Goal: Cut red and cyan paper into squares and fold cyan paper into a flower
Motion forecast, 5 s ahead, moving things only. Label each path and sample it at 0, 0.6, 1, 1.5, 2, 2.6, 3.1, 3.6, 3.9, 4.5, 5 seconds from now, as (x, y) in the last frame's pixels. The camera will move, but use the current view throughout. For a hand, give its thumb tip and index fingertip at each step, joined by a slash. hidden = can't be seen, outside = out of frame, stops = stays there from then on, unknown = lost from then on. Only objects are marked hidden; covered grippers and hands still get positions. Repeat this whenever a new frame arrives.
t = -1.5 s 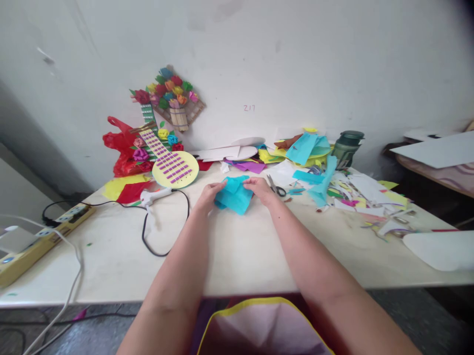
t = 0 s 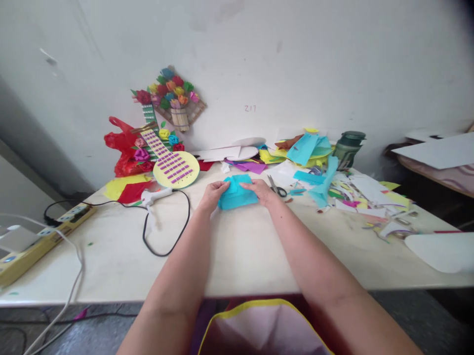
right hand: (241, 184)/(241, 186) (238, 189)/(244, 192) (239, 187)/(249, 190) (240, 186)/(251, 190) (240, 187)/(246, 190) (239, 189)/(235, 183) (238, 192)/(233, 186) (238, 188)/(233, 189) (237, 190)/(233, 190) (241, 182)/(238, 188) (237, 188)/(248, 194)

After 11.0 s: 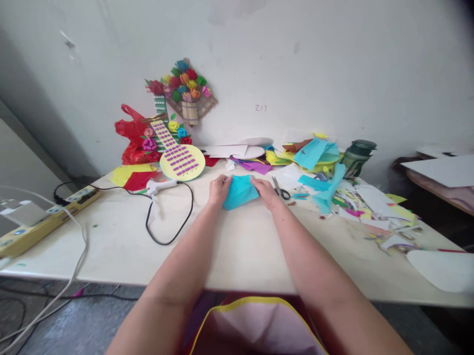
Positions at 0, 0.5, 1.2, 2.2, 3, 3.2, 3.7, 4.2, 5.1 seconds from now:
left hand: (231, 177)/(229, 184) (222, 175)/(224, 183) (223, 172)/(227, 179) (231, 176)/(228, 183) stops
right hand: (250, 178)/(250, 187) (237, 184)/(237, 184) (236, 189)/(238, 183) (240, 183)/(247, 190) (243, 181)/(254, 189) (242, 182)/(253, 190) (243, 182)/(251, 189) (242, 181)/(240, 182) (242, 187)/(237, 182)

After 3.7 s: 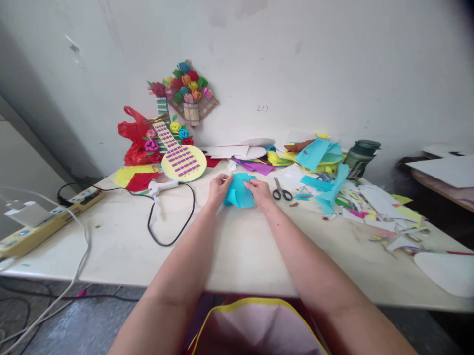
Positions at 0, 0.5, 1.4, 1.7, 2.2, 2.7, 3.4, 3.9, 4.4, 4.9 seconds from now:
left hand: (233, 176)/(230, 183) (232, 177)/(229, 184) (232, 177)/(228, 185) (232, 176)/(226, 186) (237, 179)/(231, 186) (237, 181)/(232, 186) (242, 182)/(234, 188) (242, 184)/(234, 191) stops
right hand: (244, 182)/(252, 190) (244, 182)/(242, 183) (244, 187)/(239, 182) (244, 187)/(239, 183) (247, 183)/(240, 184) (247, 181)/(243, 181) (242, 186)/(246, 191) (243, 186)/(247, 190) (244, 186)/(246, 189) (247, 181)/(250, 190)

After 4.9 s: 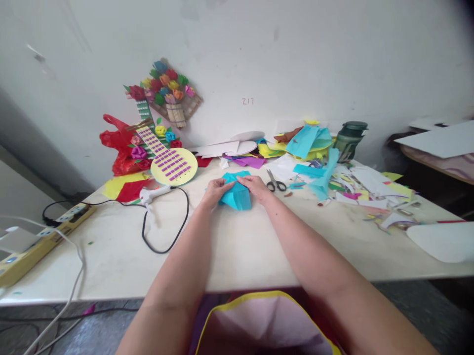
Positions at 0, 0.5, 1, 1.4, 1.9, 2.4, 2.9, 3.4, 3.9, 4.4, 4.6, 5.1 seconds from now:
left hand: (236, 183)/(227, 190) (239, 186)/(230, 191) (237, 185)/(231, 190) (237, 186)/(231, 190) (240, 191)/(230, 192) (240, 191)/(231, 192) (241, 193)/(230, 194) (239, 190)/(230, 192) (239, 190)/(230, 192) (242, 193)/(231, 195) (242, 193)/(230, 194) (237, 185)/(230, 190)

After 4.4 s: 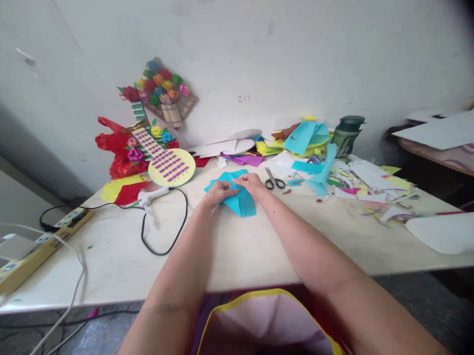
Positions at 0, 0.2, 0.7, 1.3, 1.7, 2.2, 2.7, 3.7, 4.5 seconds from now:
folded cyan paper: (237, 193) (237, 193) (236, 190) (234, 190) (235, 188) (233, 187) (230, 186) (226, 186) (232, 188)
left hand: (240, 192)/(229, 194) (240, 192)/(228, 194) (234, 184)/(228, 189) (230, 177)/(225, 185) (226, 174)/(221, 184) (223, 173)/(216, 184) (216, 171)/(213, 183) (206, 171)/(213, 176) (226, 184)/(222, 187)
right hand: (233, 180)/(239, 185) (233, 179)/(238, 184) (235, 179)/(240, 183) (233, 179)/(239, 185) (234, 179)/(239, 184) (235, 177)/(238, 182) (238, 170)/(236, 179) (230, 182)/(233, 185) (236, 182)/(241, 184)

